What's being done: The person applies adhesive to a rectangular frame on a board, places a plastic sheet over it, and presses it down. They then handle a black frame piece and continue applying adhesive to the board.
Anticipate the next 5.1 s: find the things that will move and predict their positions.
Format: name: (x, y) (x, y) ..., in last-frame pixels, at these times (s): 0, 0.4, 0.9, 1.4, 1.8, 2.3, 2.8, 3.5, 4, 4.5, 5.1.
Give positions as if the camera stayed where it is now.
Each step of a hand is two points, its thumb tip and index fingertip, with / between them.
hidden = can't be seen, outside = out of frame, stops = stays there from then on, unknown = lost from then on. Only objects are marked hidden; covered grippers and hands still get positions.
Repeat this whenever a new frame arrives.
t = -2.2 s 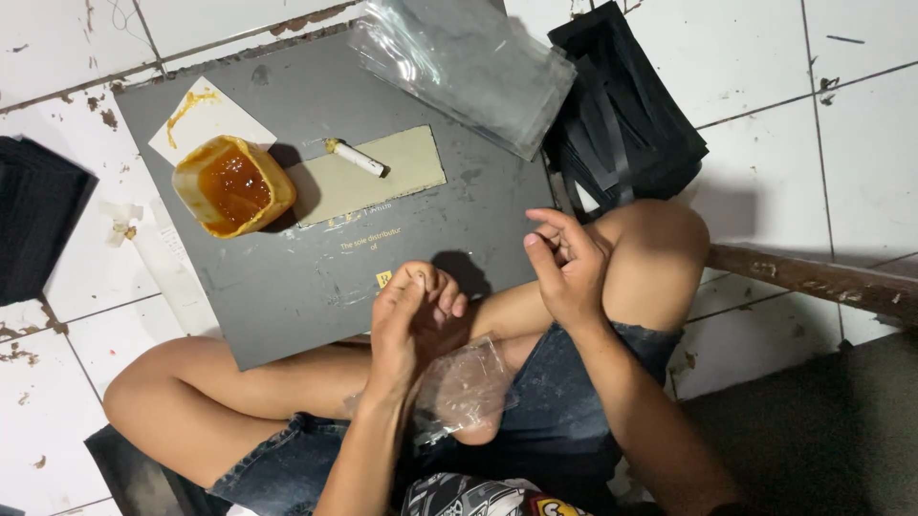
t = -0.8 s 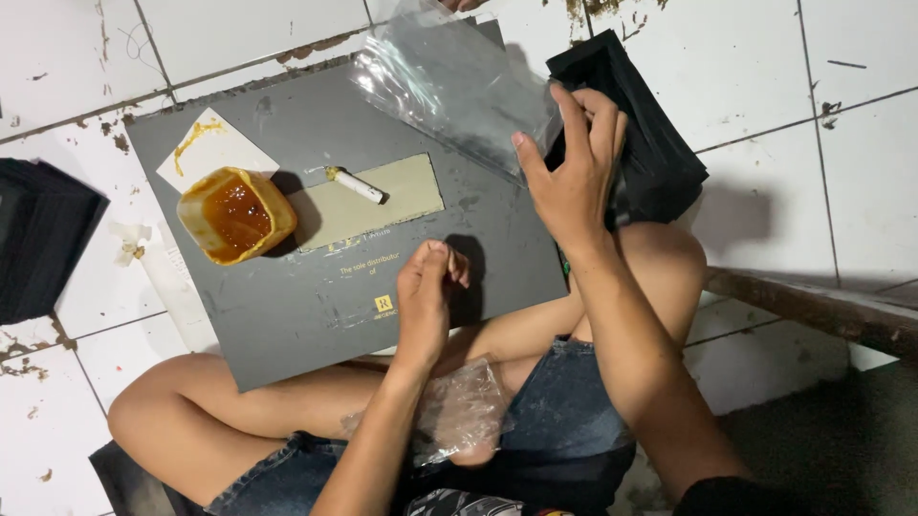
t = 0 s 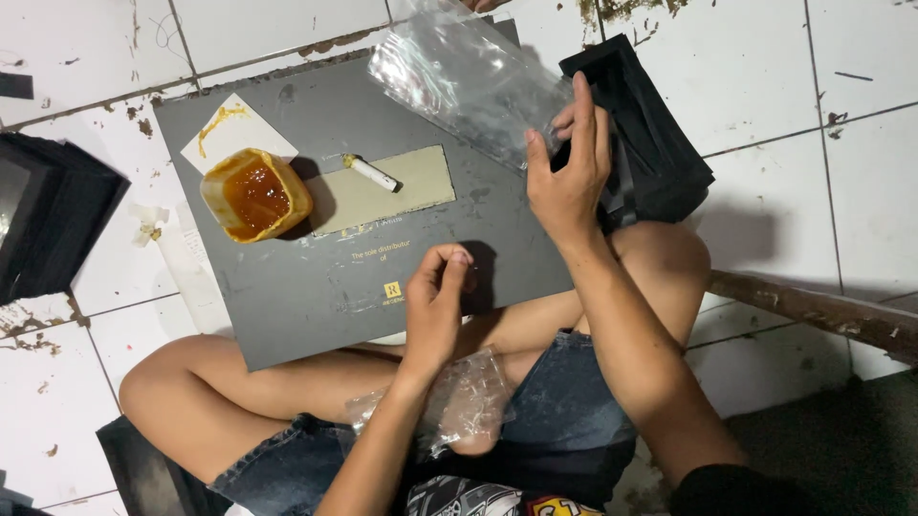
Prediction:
left hand: (459, 259)/(471, 266) (403, 315)/(416, 347) (369, 341)/(389, 358) (358, 340)/(376, 362) (352, 344)/(370, 356) (391, 330)/(392, 324) (348, 326)/(366, 358) (354, 328)/(375, 357) (362, 328)/(380, 345) (358, 330)/(370, 346) (355, 335)/(370, 353)
right hand: (534, 134)/(578, 79) (543, 146)/(564, 106) (542, 197)/(560, 164) (510, 288)/(515, 258) (490, 265)/(492, 237) (488, 258)/(486, 235) stops

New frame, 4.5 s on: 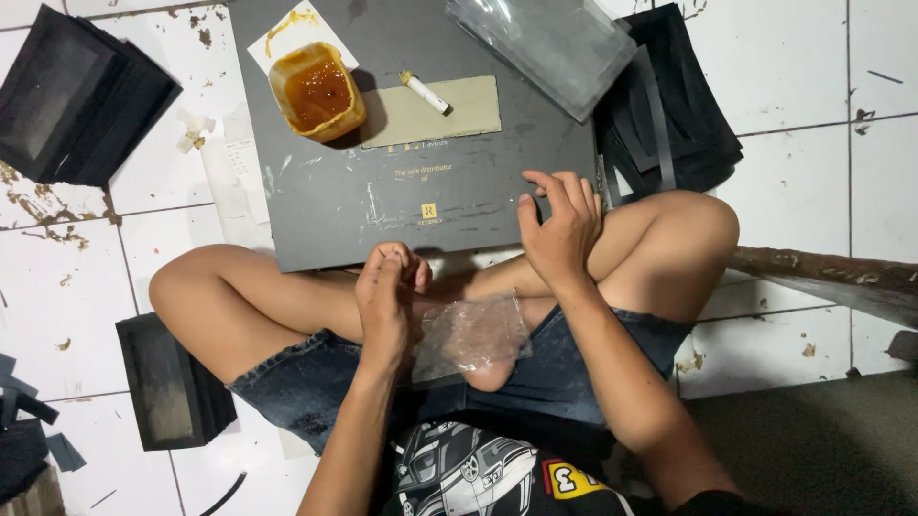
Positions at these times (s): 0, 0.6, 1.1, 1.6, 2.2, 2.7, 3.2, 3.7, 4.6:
black rectangular frame piece: hidden hidden hidden hidden hidden (660, 124) (662, 126) (695, 169) (396, 279)
clear plastic sheet: (463, 335) (463, 335) (463, 335) (458, 332) (444, 333) (453, 344) stops
left hand: (395, 248)/(405, 266) (393, 252)/(403, 273) (412, 255)/(419, 264) (438, 273)/(425, 244) (485, 343)/(481, 289) (489, 297)/(495, 272) (510, 279)/(515, 255) (505, 274)/(515, 251) (400, 273)/(430, 241)
right hand: (524, 198)/(523, 180) (525, 198)/(524, 180) (528, 198)/(527, 179) (511, 279)/(501, 265) (501, 309)/(494, 282) (665, 172)/(693, 159) (656, 187)/(673, 163) (716, 197)/(754, 158) (472, 321)/(472, 297)

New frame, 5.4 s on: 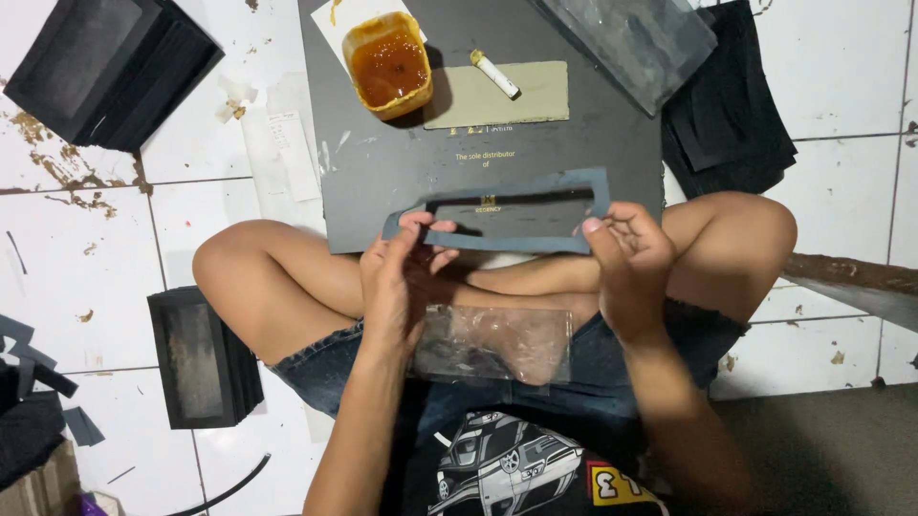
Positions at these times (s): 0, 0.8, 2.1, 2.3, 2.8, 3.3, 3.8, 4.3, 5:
black rectangular frame piece: (498, 211) (490, 182) (477, 185) (440, 174) (400, 156) stops
left hand: (412, 225)/(424, 222) (421, 208)/(414, 161) (409, 197)/(417, 167) (367, 198)/(376, 161) (358, 188)/(329, 154) stops
right hand: (590, 222)/(593, 214) (562, 186)/(560, 146) (540, 220)/(574, 163) (546, 230)/(573, 176) (531, 258)/(521, 216) (528, 258)/(520, 215) (538, 246)/(535, 201) (498, 242)/(490, 202) (554, 231)/(559, 189)

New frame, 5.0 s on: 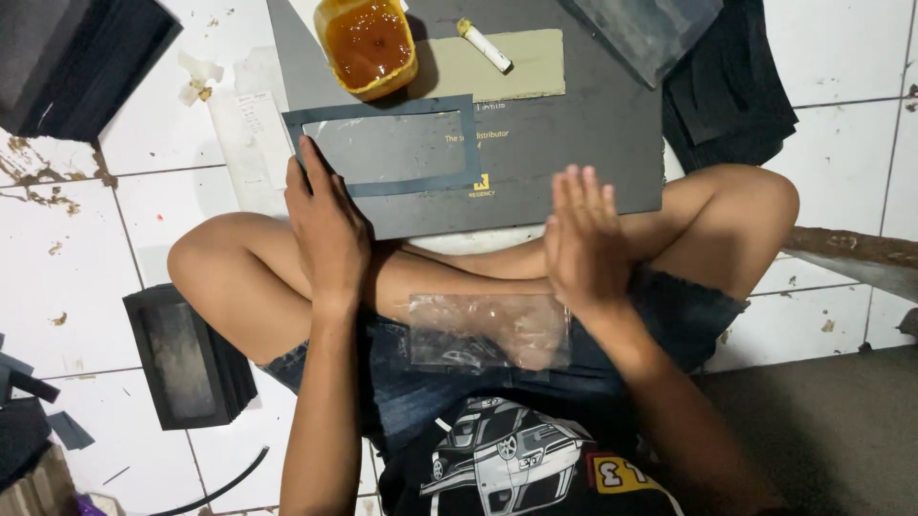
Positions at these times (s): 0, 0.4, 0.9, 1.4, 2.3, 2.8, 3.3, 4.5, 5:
black rectangular frame piece: (382, 146) (381, 148) (377, 147) (382, 148) (275, 186) (279, 158) (281, 149) stops
left hand: (335, 178)/(303, 138) (335, 177)/(302, 138) (334, 176)/(301, 135) (323, 187)/(301, 140) (230, 211)/(164, 210) (348, 169)/(315, 145) stops
right hand: (553, 218)/(558, 174) (419, 257)/(408, 220) (434, 238)/(435, 200) (536, 206)/(552, 164) (430, 255)/(417, 211) (460, 171)/(448, 124) (426, 198)/(420, 160) (430, 246)/(428, 199) (407, 252)/(409, 206)

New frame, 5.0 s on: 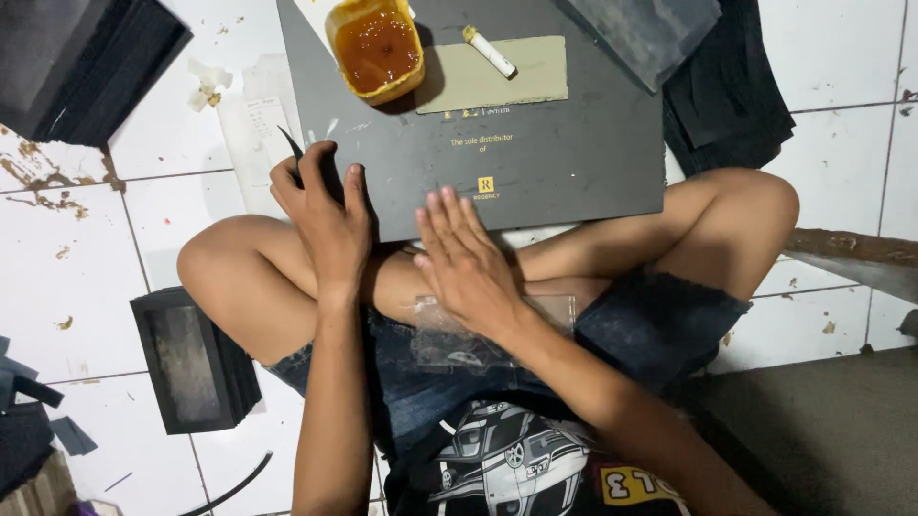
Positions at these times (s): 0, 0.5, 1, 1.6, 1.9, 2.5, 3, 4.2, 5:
right hand: (416, 253)/(418, 207) (466, 232)/(476, 189) (519, 216)/(533, 177) (439, 249)/(438, 208) (574, 198)/(592, 159) (533, 217)/(544, 181) (502, 240)/(494, 205) (496, 274)/(482, 242) (432, 284)/(431, 226)

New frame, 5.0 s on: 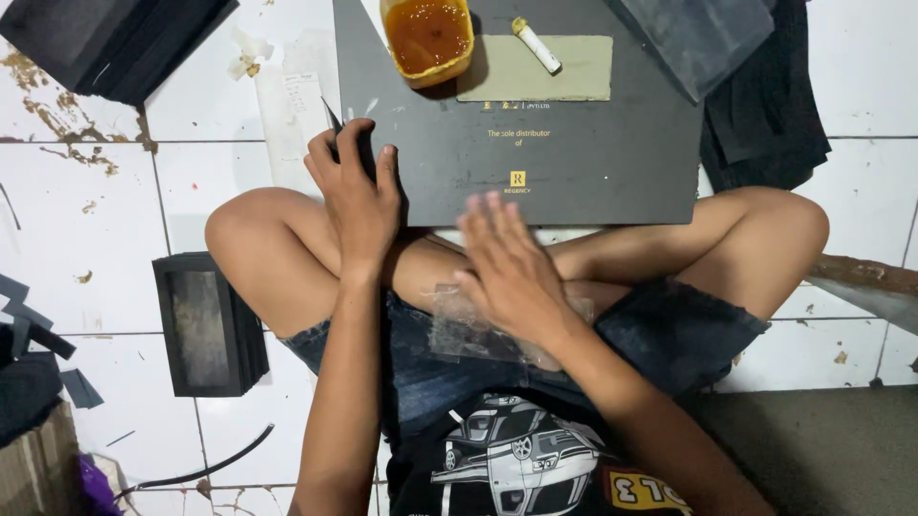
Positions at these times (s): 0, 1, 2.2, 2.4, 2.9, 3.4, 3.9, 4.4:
black rectangular frame piece: (334, 122) (337, 123) (452, 211) (498, 185) (533, 172) stops
left hand: (394, 147)/(371, 122) (393, 149)/(372, 124) (428, 248)/(439, 239) (441, 191)/(444, 166) (453, 186)/(461, 151) (457, 194)/(462, 153) (461, 185)/(463, 137) (432, 171)/(422, 122)
right hand: (456, 271)/(461, 214) (455, 200)/(450, 145) (559, 216)/(520, 174) (606, 186)/(595, 153) (622, 158)/(633, 125) (630, 154)/(624, 117) (632, 159)/(629, 124) (551, 69)/(564, 34)

